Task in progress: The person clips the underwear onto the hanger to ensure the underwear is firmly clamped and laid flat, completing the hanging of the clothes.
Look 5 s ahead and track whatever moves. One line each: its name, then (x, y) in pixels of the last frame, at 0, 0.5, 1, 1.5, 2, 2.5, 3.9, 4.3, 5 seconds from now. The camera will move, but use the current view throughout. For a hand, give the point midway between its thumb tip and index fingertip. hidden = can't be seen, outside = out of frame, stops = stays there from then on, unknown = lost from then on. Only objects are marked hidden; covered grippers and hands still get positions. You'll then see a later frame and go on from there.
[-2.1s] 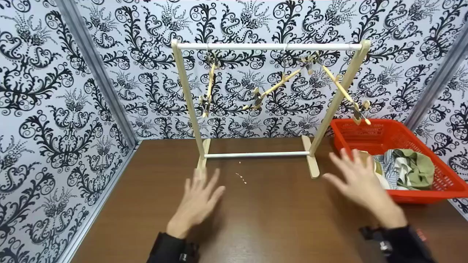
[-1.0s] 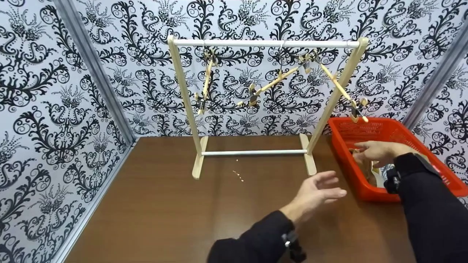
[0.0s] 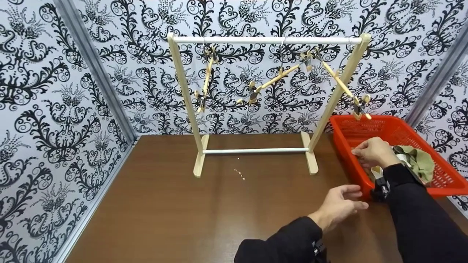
brown boxer briefs with white waistband: (371, 172) (367, 170) (365, 167) (354, 138) (323, 147) (280, 176) (246, 172) (241, 171) (252, 178)
left hand: (367, 199) (368, 202) (368, 193) (354, 160) (316, 156) (273, 188) (240, 162) (230, 159) (231, 175)
right hand: (354, 157) (354, 159) (355, 157) (358, 124) (337, 134) (292, 159) (258, 183) (268, 181) (289, 162)

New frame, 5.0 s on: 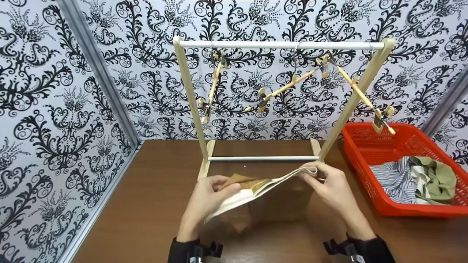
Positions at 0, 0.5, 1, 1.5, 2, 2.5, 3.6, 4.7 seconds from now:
brown boxer briefs with white waistband: (262, 191) (281, 199) (277, 193) (284, 203) (284, 203) (274, 197) (267, 209) (269, 215)
left hand: (239, 187) (245, 209) (234, 179) (234, 197) (233, 204) (222, 176) (221, 177) (247, 198)
right hand: (301, 175) (312, 170) (318, 167) (318, 167) (318, 168) (319, 166) (312, 182) (295, 199)

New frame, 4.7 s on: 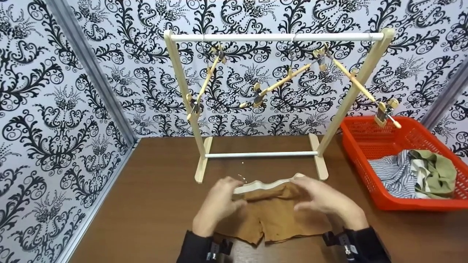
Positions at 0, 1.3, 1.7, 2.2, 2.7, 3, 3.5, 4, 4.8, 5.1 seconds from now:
brown boxer briefs with white waistband: (268, 212) (272, 213) (270, 212) (263, 227) stops
left hand: (245, 195) (249, 210) (249, 212) (248, 213) (247, 212) (248, 213) (247, 209) (217, 165) (177, 118) (179, 116)
right hand: (294, 196) (287, 209) (287, 219) (285, 219) (285, 219) (285, 220) (285, 218) (267, 177) (221, 93) (210, 82)

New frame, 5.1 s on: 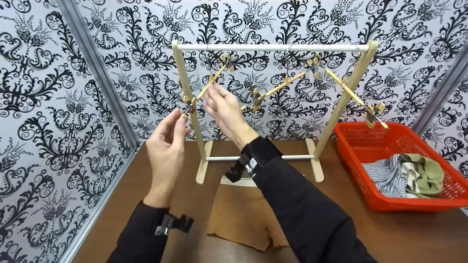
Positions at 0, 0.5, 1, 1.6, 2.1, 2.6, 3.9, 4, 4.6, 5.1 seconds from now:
wooden clip hanger: (210, 83) (209, 84) (201, 87) (212, 129) (244, 164) (259, 188) (259, 171) (261, 170) stops
left hand: (184, 117) (190, 118) (195, 135) (223, 177) (205, 167) (218, 157) (220, 165) (223, 167) (226, 168) (226, 170)
right hand: (212, 87) (206, 84) (198, 94) (217, 144) (256, 181) (273, 202) (299, 171) (301, 169) stops

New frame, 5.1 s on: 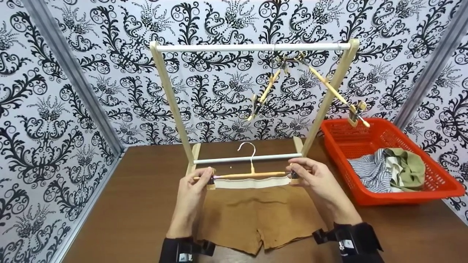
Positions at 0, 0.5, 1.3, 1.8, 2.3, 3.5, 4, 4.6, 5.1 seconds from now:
brown boxer briefs with white waistband: (258, 211) (258, 211) (258, 211) (258, 211) (258, 211) (258, 211) (258, 211) (258, 211) (235, 213)
wooden clip hanger: (252, 175) (252, 175) (250, 149) (250, 154) (252, 167) (253, 175) (249, 176) (253, 175) (253, 175)
left hand: (214, 173) (214, 174) (220, 148) (223, 153) (223, 165) (219, 174) (215, 187) stops
right hand: (291, 167) (291, 166) (285, 141) (283, 148) (281, 161) (281, 169) (249, 161) (222, 179) (222, 178)

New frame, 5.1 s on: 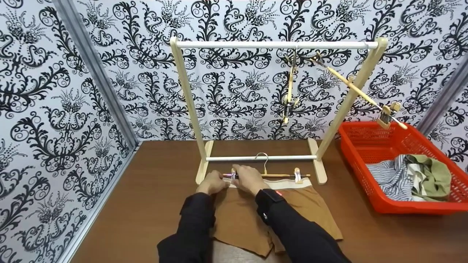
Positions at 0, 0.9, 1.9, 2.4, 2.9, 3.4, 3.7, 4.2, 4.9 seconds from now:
brown boxer briefs with white waistband: (252, 213) (251, 214) (250, 213) (251, 212) (250, 213) (249, 212) (250, 212) (254, 211) (262, 214)
wooden clip hanger: (266, 175) (267, 176) (275, 175) (278, 174) stops

